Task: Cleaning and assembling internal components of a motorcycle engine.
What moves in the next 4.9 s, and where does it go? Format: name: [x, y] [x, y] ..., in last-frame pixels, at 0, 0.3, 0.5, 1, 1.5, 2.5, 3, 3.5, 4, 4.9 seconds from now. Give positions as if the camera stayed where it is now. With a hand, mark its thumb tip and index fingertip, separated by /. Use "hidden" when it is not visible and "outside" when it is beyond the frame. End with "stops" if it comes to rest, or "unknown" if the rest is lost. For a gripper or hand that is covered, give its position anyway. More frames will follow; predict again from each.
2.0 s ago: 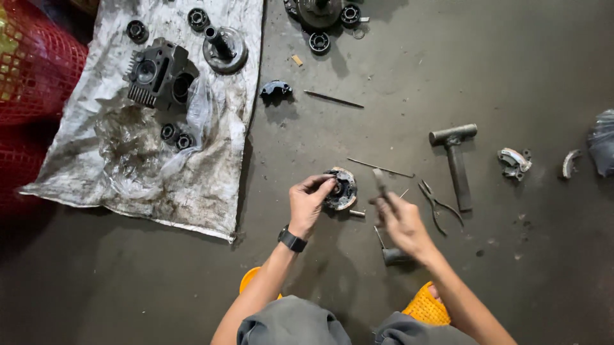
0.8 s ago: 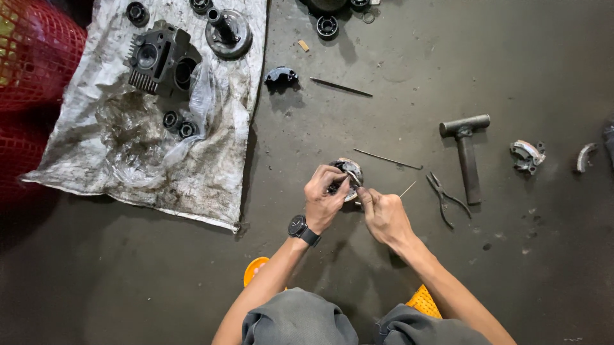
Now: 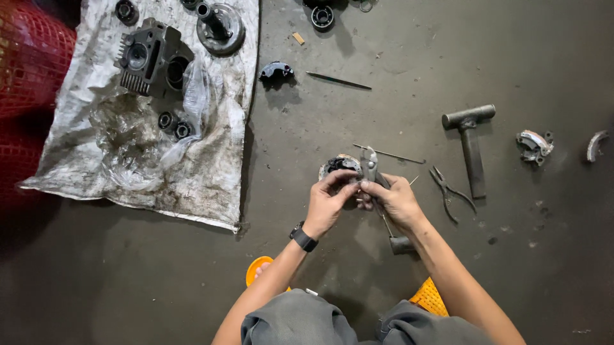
round centrifugal clutch assembly with shoes: [341, 175] [339, 178] [337, 179] [343, 189] [353, 181] [354, 172] [352, 171] [351, 170] [352, 172] [358, 170]
slip-joint pliers: [372, 172] [372, 180] [369, 196] [383, 184] [393, 198] [369, 180] [367, 174] [365, 172] [367, 174] [376, 195]
left hand: [352, 183]/[355, 178] [336, 179]/[337, 176] [321, 174]/[320, 170] [323, 210]/[323, 207] [345, 156]/[343, 155] [347, 162]/[347, 152] [346, 161]/[346, 151] [347, 152]/[347, 149] [350, 146]/[351, 143] [348, 143]/[351, 139]
right hand: [365, 183]/[361, 185] [363, 195]/[360, 193] [365, 209]/[373, 200] [375, 193]/[372, 191] [394, 197]/[384, 206] [370, 168]/[365, 174] [365, 161]/[363, 172] [365, 159]/[364, 171] [367, 162]/[363, 171] [380, 188]/[371, 192]

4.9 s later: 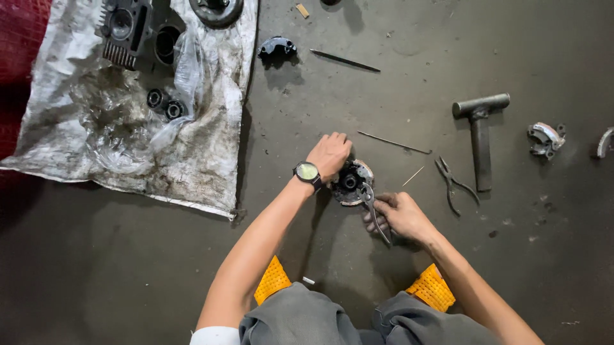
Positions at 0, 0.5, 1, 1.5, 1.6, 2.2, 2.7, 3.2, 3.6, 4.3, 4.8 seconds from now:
slip-joint pliers: [372, 209] [374, 211] [374, 210] [373, 215] [373, 215] [373, 213] [372, 211] [365, 179] [366, 178] [365, 174] [365, 172]
left hand: [340, 153]/[342, 148] [334, 152]/[336, 148] [333, 149]/[339, 145] [327, 151]/[332, 145] [322, 152]/[324, 145] [337, 159]/[336, 156] [341, 161]/[339, 159] [341, 164]/[340, 155] stops
right hand: [376, 202]/[366, 205] [379, 206]/[370, 203] [378, 205]/[370, 203] [377, 208]/[369, 206] [377, 209]/[369, 207] [376, 208]/[368, 209] [375, 204]/[366, 207] [365, 169]/[360, 178] [363, 167]/[360, 175] stops

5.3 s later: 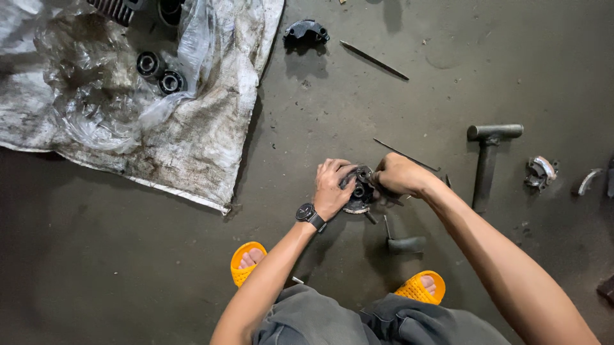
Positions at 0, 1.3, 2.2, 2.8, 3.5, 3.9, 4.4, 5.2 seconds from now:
round centrifugal clutch assembly with shoes: [359, 191] [361, 194] [363, 201] [360, 200] [361, 199] [359, 202] [378, 191] [374, 180]
slip-joint pliers: [379, 185] [382, 185] [385, 180] [374, 164] [391, 149] [375, 175] [412, 139] [412, 139]
left hand: [354, 179]/[355, 167] [354, 180]/[357, 170] [367, 223]/[347, 179] [363, 220]/[347, 180] [362, 221]/[346, 180] [359, 221]/[346, 180] [359, 218]/[354, 172] [368, 205]/[362, 145]
right hand: [375, 178]/[375, 190] [374, 177]/[384, 192] [388, 187]/[390, 190] [379, 164]/[380, 168] [386, 168]/[383, 173] [376, 179]/[379, 187] [388, 195]/[412, 164] [436, 117]/[469, 86]

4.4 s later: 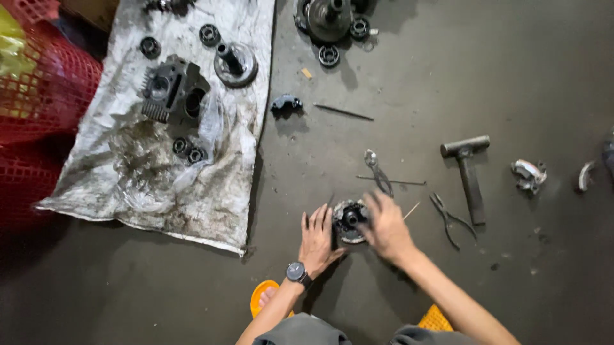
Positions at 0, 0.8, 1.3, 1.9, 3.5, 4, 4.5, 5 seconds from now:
round centrifugal clutch assembly with shoes: [352, 221] [342, 217] [228, 41] outside stops
black curved clutch shoe: [286, 104] [286, 104] [286, 104] [275, 121] [592, 181] outside hidden hidden
left hand: [347, 252]/[329, 210] [340, 235]/[323, 185] [240, 34]/[198, 8] [276, 107]/[258, 80] unknown
right hand: [363, 224]/[373, 192] [396, 149]/[413, 119] [384, 145]/[398, 114] [386, 152]/[400, 116] outside outside outside [437, 122]/[448, 107]

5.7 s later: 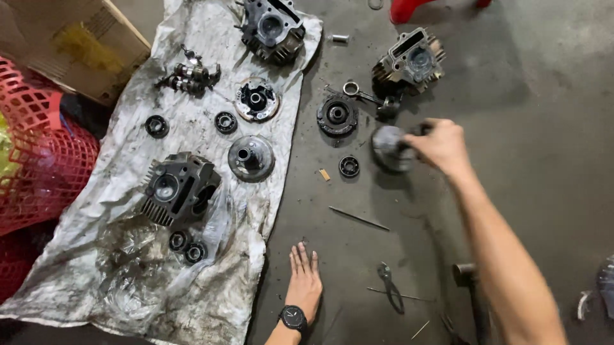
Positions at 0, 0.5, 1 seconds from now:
dark clutch drum with shaft: [394, 148] [421, 129] [421, 129]
dark round clutch plate: [337, 116] [337, 116] [349, 126]
right hand: [406, 138]/[417, 131] [348, 128]/[384, 99] [330, 144]/[363, 109]

